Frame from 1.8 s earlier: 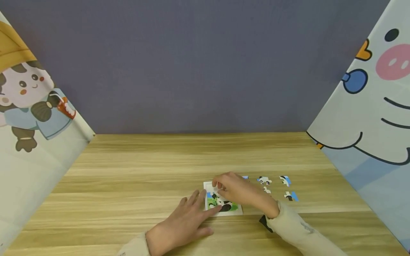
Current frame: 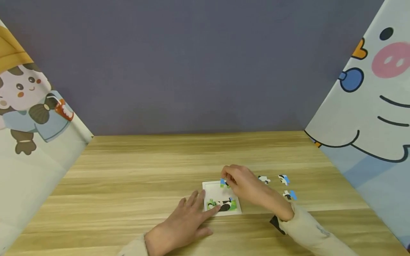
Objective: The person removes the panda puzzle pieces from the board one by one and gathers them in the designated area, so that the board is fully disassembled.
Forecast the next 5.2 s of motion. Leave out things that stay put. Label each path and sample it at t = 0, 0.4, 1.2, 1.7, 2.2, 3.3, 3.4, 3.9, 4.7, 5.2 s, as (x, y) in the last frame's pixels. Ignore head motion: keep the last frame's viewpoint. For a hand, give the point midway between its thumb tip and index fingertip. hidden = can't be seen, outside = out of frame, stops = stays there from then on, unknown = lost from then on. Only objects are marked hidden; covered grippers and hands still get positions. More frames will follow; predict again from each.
blue, green and black puzzle piece: (225, 183) (241, 187) (246, 192) (246, 192) (246, 192) hidden hidden hidden hidden hidden
green corner puzzle piece with blue tab: (232, 204) (232, 204) (232, 204) (232, 204) (232, 204) (234, 207) (234, 207) (235, 206) (234, 206) (242, 203)
right hand: (226, 182) (242, 185) (247, 194) (247, 194) (247, 195) (234, 210) (234, 210) (235, 210) (234, 208) (244, 203)

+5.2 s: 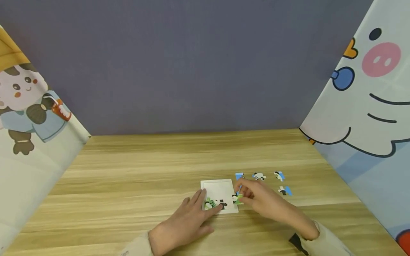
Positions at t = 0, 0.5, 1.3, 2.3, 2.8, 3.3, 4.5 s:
green corner puzzle piece with blue tab: (238, 198) (266, 194) (292, 200) (293, 206) stops
right hand: (240, 199) (269, 195) (294, 197) (294, 207) (290, 204) (239, 198) (220, 212)

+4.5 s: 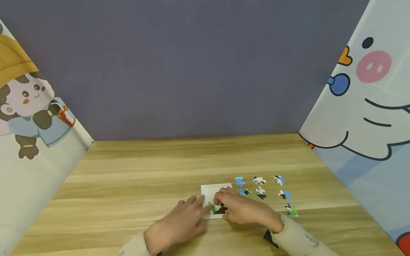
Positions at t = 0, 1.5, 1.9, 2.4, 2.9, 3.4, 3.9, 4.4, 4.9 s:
black, white and green puzzle piece: (220, 210) (221, 206) (229, 206) (238, 203) (251, 199) (260, 200) (264, 206) stops
right hand: (221, 215) (224, 206) (232, 207) (241, 205) (253, 200) (263, 201) (265, 207) (265, 210) (244, 201)

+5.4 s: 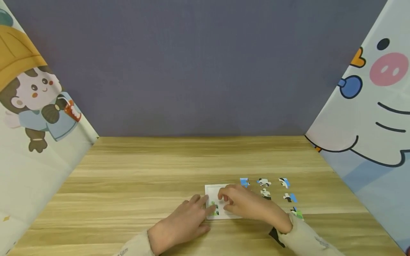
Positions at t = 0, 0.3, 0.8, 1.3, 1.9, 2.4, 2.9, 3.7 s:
green bamboo corner puzzle piece: (215, 210) (215, 210) (214, 210) (214, 209) (214, 210) (214, 210) (215, 210) (242, 196)
left hand: (215, 222) (215, 221) (212, 208) stops
right hand: (224, 207) (216, 213) (217, 213) (217, 212) (218, 210) (216, 207) (217, 207) (245, 195)

